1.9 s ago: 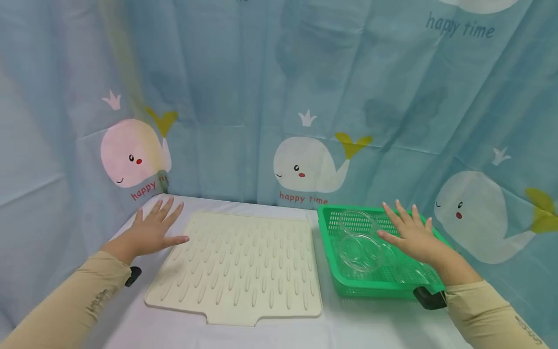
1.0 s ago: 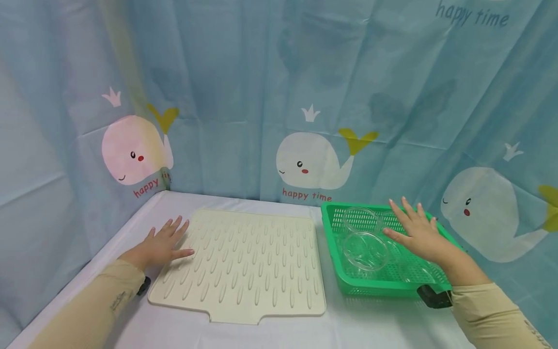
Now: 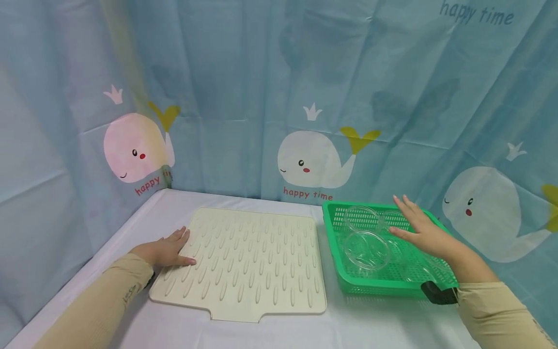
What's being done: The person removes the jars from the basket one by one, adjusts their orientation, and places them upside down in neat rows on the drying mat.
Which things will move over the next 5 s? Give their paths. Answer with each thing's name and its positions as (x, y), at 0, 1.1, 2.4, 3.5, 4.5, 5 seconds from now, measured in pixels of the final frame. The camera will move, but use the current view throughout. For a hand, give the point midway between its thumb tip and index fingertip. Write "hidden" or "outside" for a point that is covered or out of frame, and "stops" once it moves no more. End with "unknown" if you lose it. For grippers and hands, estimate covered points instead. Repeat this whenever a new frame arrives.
clear plastic jar: (364, 258) (364, 258) (361, 258) (358, 252) (363, 237) (357, 223)
right hand: (390, 214) (374, 242) (366, 252) (361, 246) (368, 232) (360, 217)

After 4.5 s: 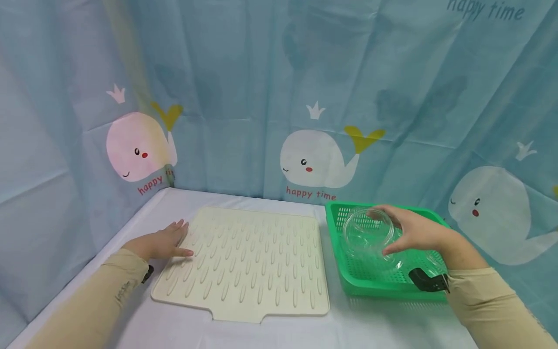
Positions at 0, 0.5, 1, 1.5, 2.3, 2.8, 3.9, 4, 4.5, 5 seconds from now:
clear plastic jar: (366, 238) (360, 224) (336, 211) (307, 219) (294, 237) (295, 237) (285, 202) (286, 202) (286, 207) (288, 215)
left hand: (182, 241) (192, 218) (219, 203) (258, 209) (283, 234) (285, 238) (252, 198) (252, 198) (252, 203) (259, 225)
right hand: (371, 234) (364, 217) (335, 208) (303, 221) (290, 238) (291, 237) (307, 206) (306, 205) (306, 203) (310, 203)

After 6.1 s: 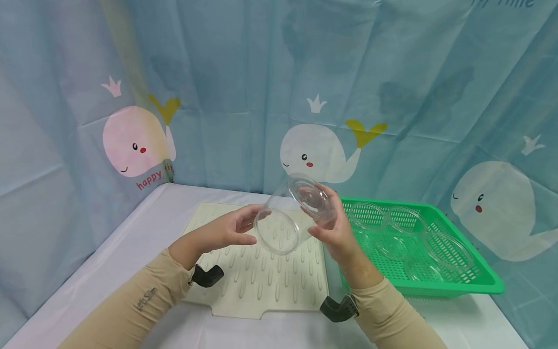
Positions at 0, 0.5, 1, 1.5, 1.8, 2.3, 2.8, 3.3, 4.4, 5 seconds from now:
clear plastic jar: (293, 213) (293, 211) (292, 211) (289, 212) (281, 211) (256, 200) (237, 209) (230, 210) stops
left hand: (257, 223) (218, 213) (191, 226) (188, 238) (188, 243) stops
right hand: (307, 205) (307, 205) (307, 203) (299, 203) (287, 200) (260, 195) (239, 203) (230, 203) (243, 196) (287, 183)

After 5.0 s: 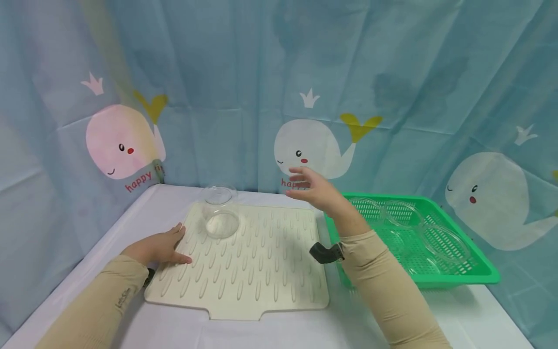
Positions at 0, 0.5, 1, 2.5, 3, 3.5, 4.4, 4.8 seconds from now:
clear plastic jar: (364, 219) (364, 219) (364, 219) (364, 219) (350, 218) (349, 218) (348, 213) (348, 210)
right hand: (282, 181) (340, 188) (364, 199) (359, 209) (357, 204) (353, 209) (350, 198) (348, 196)

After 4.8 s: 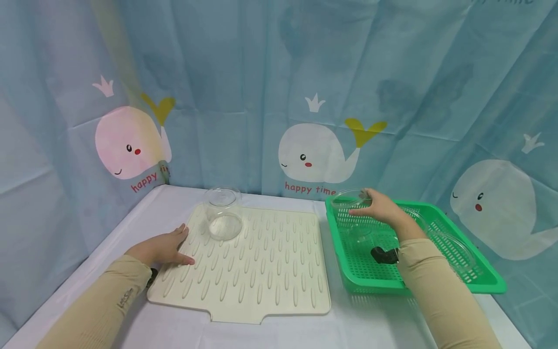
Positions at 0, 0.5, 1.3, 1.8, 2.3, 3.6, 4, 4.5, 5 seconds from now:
clear plastic jar: (351, 214) (352, 208) (333, 195) (302, 209) (284, 224) (290, 225) (283, 208) (288, 212) (292, 218)
right hand: (352, 200) (353, 196) (329, 186) (298, 207) (280, 225) (302, 203) (305, 206) (305, 208) (311, 202)

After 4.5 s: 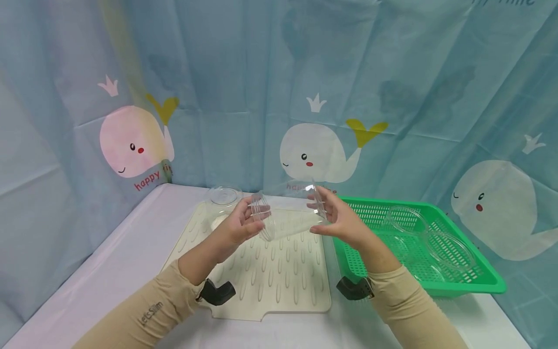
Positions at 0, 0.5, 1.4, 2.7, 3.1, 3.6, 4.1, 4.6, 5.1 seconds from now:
clear plastic jar: (289, 210) (293, 216) (295, 213) (275, 219) (279, 215) stops
left hand: (258, 209) (271, 234) (243, 212) (187, 226) (186, 232) (186, 238) (187, 238) unknown
right hand: (305, 206) (311, 201) (302, 205) (276, 207) (280, 206) (284, 204) (282, 206) (283, 207) (288, 190)

